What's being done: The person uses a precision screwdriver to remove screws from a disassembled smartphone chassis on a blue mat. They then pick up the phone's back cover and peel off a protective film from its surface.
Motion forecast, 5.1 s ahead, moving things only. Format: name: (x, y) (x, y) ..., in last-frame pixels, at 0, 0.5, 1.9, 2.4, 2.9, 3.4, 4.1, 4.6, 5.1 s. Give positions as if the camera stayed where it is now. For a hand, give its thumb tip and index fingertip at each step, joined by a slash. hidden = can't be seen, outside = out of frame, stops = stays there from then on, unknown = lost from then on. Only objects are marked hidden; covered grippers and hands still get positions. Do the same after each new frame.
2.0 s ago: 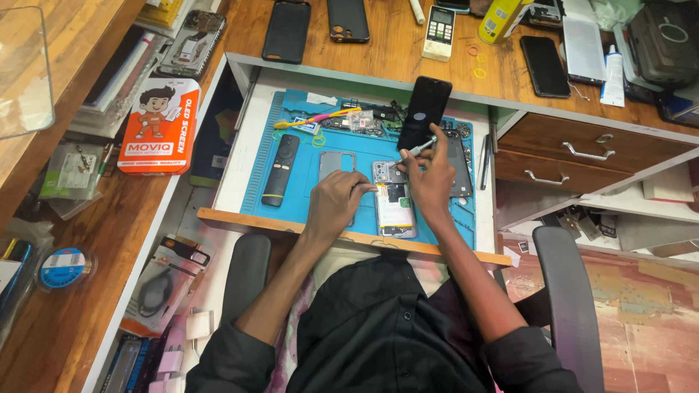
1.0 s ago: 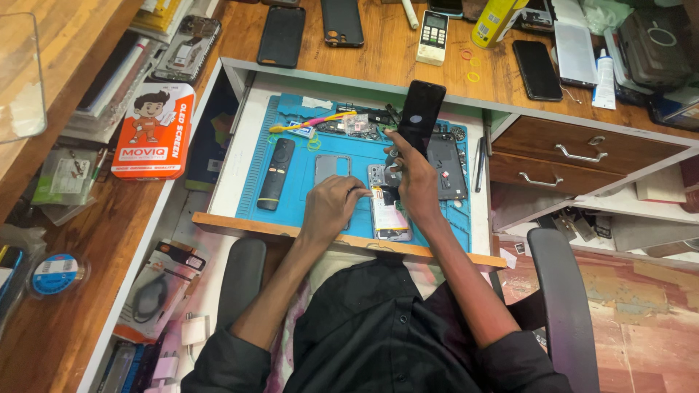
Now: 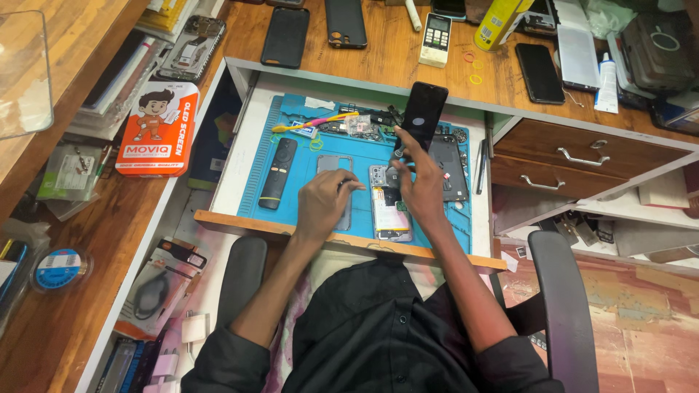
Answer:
silver precision screwdriver: (399, 156) (396, 156) (401, 172) (428, 158) (418, 152) (412, 152) (413, 150) (409, 147) (406, 147)
right hand: (393, 161)/(398, 128) (398, 163)/(394, 127) (392, 180)/(427, 147) (423, 159)/(454, 136) (413, 149)/(436, 136) (404, 149)/(432, 131) (403, 150)/(431, 130) (399, 149)/(425, 119) (399, 150)/(419, 115)

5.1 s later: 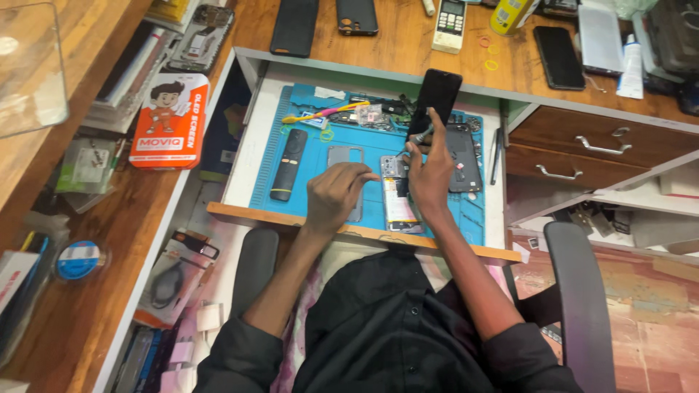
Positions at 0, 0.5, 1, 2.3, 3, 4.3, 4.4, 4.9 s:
silver precision screwdriver: (418, 140) (416, 139) (405, 141) (402, 143) (423, 147) (423, 169) stops
left hand: (373, 175)/(368, 172) (381, 179)/(380, 163) (385, 184)/(378, 166) (382, 183)/(373, 180) (377, 179)/(371, 177) stops
right hand: (411, 142)/(432, 107) (407, 145)/(430, 111) (411, 149)/(412, 112) (405, 147)/(404, 112) (411, 152)/(447, 122) (412, 176)/(452, 146) stops

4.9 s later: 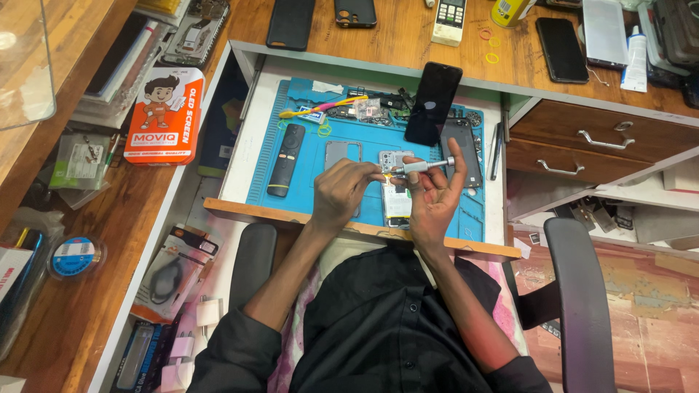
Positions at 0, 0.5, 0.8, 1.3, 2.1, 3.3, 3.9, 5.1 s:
silver precision screwdriver: (422, 166) (421, 165) (420, 166) (421, 166) (450, 180) (436, 186) (429, 186) (441, 178)
opened smartphone chassis with white battery: (399, 190) (399, 190) (399, 190) (399, 190) (399, 188) (383, 169) stops
small grey phone speaker cover: hidden hidden hidden hidden (401, 221) (400, 200) stops
left hand: (377, 174)/(376, 171) (377, 177)/(378, 168) (377, 177)/(379, 169) (375, 176)/(377, 168) (387, 199)/(389, 199) (386, 201)/(394, 197) (386, 204)/(394, 194) (393, 207)/(394, 199)
right hand: (410, 174)/(450, 142) (413, 172)/(449, 140) (414, 172)/(452, 141) (414, 174)/(454, 143) (442, 184)/(472, 159) (435, 192)/(458, 157) (430, 192)/(449, 159) (428, 176)/(456, 157)

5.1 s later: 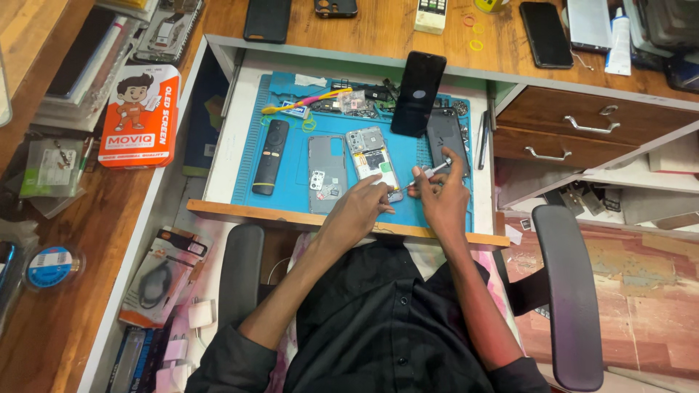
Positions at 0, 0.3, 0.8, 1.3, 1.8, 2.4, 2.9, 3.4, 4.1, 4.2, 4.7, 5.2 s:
silver precision screwdriver: (429, 172) (429, 173) (423, 174) (405, 180) (405, 182) (406, 182) (418, 179) (418, 181) (434, 181) (430, 181) stops
left hand: (382, 203)/(383, 196) (383, 205)/(382, 198) (380, 203)/(382, 198) (384, 206)/(385, 194) (391, 208)/(379, 204) (385, 200)/(381, 197) (374, 190)/(376, 181) (377, 191)/(380, 185) (370, 186)/(374, 180) (374, 189)/(377, 185) (382, 198)/(381, 196) (384, 199)/(378, 197)
right hand: (416, 170)/(444, 150) (415, 172)/(443, 151) (412, 173)/(442, 144) (410, 182)/(404, 153) (414, 185)/(409, 153) (405, 184)/(407, 152) (414, 183)/(445, 152) (412, 186)/(447, 154) (426, 187)/(455, 153) (426, 188)/(449, 153) stops

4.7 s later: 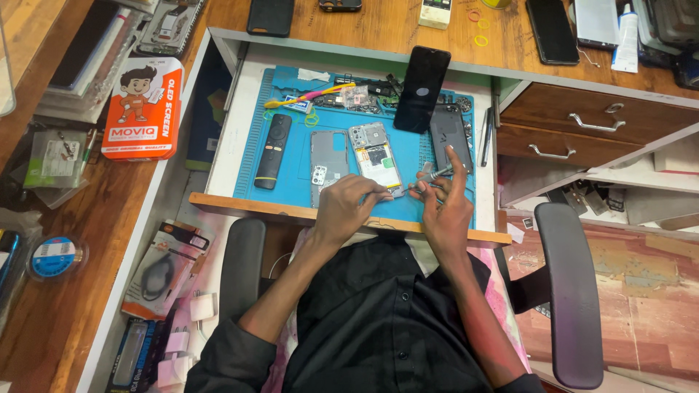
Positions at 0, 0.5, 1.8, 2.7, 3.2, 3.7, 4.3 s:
silver precision screwdriver: (430, 178) (431, 177) (429, 172) (429, 174) (428, 175) (430, 171) (409, 183)
right hand: (426, 185)/(450, 148) (429, 184)/(450, 149) (417, 168)/(444, 147) (423, 176)/(446, 150) (423, 176)/(447, 150) (424, 177)/(446, 144) (421, 193)/(409, 161)

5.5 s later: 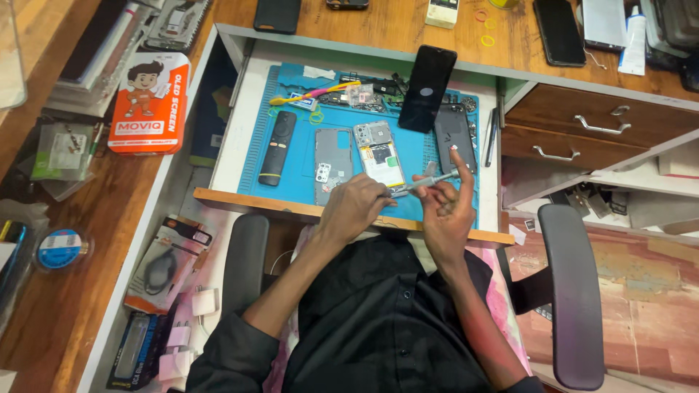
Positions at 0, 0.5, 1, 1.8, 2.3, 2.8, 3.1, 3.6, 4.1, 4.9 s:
silver precision screwdriver: (424, 182) (414, 185) (424, 182) (408, 183) (407, 176) (405, 179) (403, 174) (351, 159) (348, 155) (393, 157)
small grey phone speaker cover: hidden hidden (389, 194) (386, 193) hidden hidden hidden (426, 170) (426, 170) hidden
left hand: (394, 203)/(384, 199) (395, 203)/(383, 198) (396, 214)/(389, 174) (388, 201)/(384, 183) (279, 137)/(277, 128) (332, 186)/(329, 167) (331, 193)/(341, 185) (318, 178)/(323, 162) (319, 177)/(323, 160) (325, 177)/(322, 159)
right hand: (419, 186)/(452, 152) (412, 191)/(440, 156) (422, 187)/(445, 153) (407, 189)/(409, 157) (404, 185)/(407, 153) (406, 185)/(405, 152) (400, 183)/(408, 146) (349, 167)/(354, 125) (345, 165)/(355, 123) (386, 162)/(409, 130)

